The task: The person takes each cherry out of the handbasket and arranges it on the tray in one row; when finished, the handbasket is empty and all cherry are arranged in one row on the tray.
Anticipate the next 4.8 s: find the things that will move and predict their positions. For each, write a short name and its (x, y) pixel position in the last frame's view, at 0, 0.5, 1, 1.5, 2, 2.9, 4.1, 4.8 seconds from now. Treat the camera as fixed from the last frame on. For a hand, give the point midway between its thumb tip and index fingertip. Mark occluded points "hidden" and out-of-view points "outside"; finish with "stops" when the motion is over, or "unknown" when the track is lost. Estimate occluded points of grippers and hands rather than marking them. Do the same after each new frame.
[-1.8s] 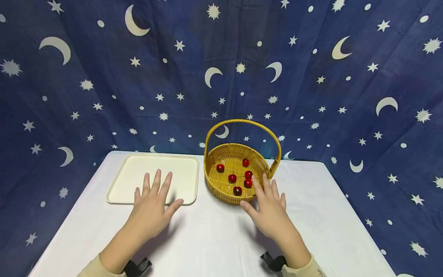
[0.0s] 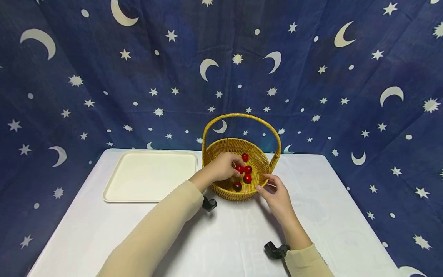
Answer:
red cherry: (239, 169) (189, 168) (133, 170) (126, 171) (121, 171) stops
dark red cherry: (237, 186) (237, 186) (237, 186) (237, 186) (237, 186) (237, 186) (234, 174) (173, 169)
left hand: (243, 172) (193, 169) (136, 172) (128, 173) (126, 169) (236, 176) (238, 177) (177, 170)

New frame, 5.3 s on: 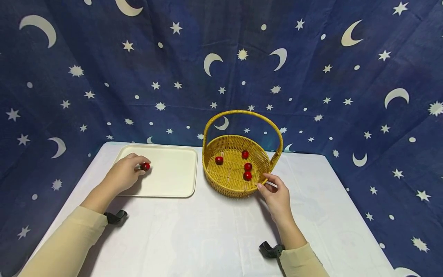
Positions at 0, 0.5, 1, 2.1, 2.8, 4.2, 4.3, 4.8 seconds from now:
dark red cherry: (145, 166) (140, 168) (133, 166) stops
red cherry: (219, 160) (219, 160) (219, 160) (219, 160) hidden (194, 162) (183, 164) (148, 169)
left hand: (147, 168) (140, 170) (135, 168) (203, 171) (223, 161) (195, 164) (184, 166) (149, 172)

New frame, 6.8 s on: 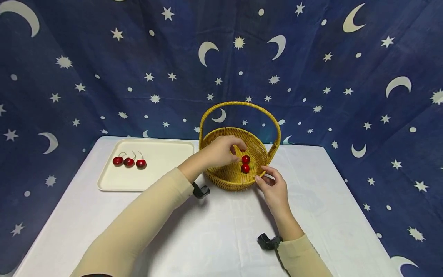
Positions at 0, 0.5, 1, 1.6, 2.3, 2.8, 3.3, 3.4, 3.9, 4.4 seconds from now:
red cherry: (245, 168) (245, 168) (239, 173) (228, 159) (168, 162) (153, 163) stops
left hand: (244, 156) (247, 169) (242, 176) (232, 162) (171, 163) (154, 164) (153, 163) (154, 163) (165, 158) (216, 160)

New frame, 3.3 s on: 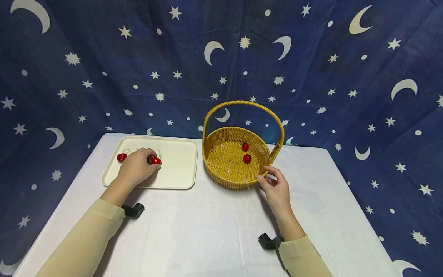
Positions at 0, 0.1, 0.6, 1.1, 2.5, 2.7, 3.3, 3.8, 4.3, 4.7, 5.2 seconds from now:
red cherry: (247, 158) (247, 158) (247, 158) (247, 158) (247, 158) (245, 161) (245, 167) (246, 162) (229, 149) (209, 148) (177, 157)
left hand: (157, 161) (157, 160) (169, 156) (219, 158) (249, 160) (248, 164) (247, 168) (249, 165) (232, 150) (213, 152) (180, 159)

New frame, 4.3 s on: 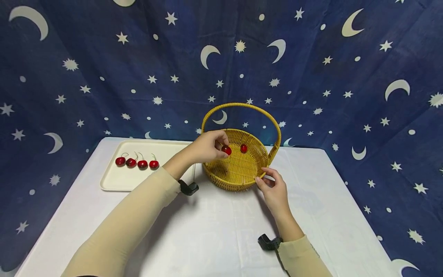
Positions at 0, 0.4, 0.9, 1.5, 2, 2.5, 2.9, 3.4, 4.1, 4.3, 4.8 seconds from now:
red cherry: (226, 151) (207, 150) (174, 159) (166, 164) stops
left hand: (230, 152) (211, 154) (178, 161) (170, 167) (168, 168) (167, 167) (169, 163) (207, 158) (246, 140) (249, 140) (249, 147)

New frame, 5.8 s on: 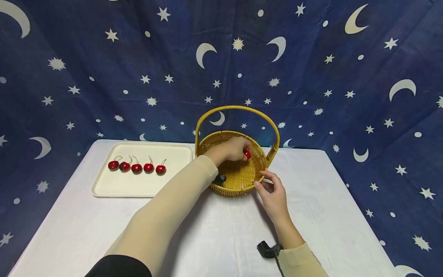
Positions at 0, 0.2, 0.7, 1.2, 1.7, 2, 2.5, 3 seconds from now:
red cherry: (247, 155) (251, 151) (230, 146) (188, 152) (173, 165) (173, 167) stops
left hand: (250, 158) (253, 154) (234, 148) (192, 155) (175, 168) (175, 169) stops

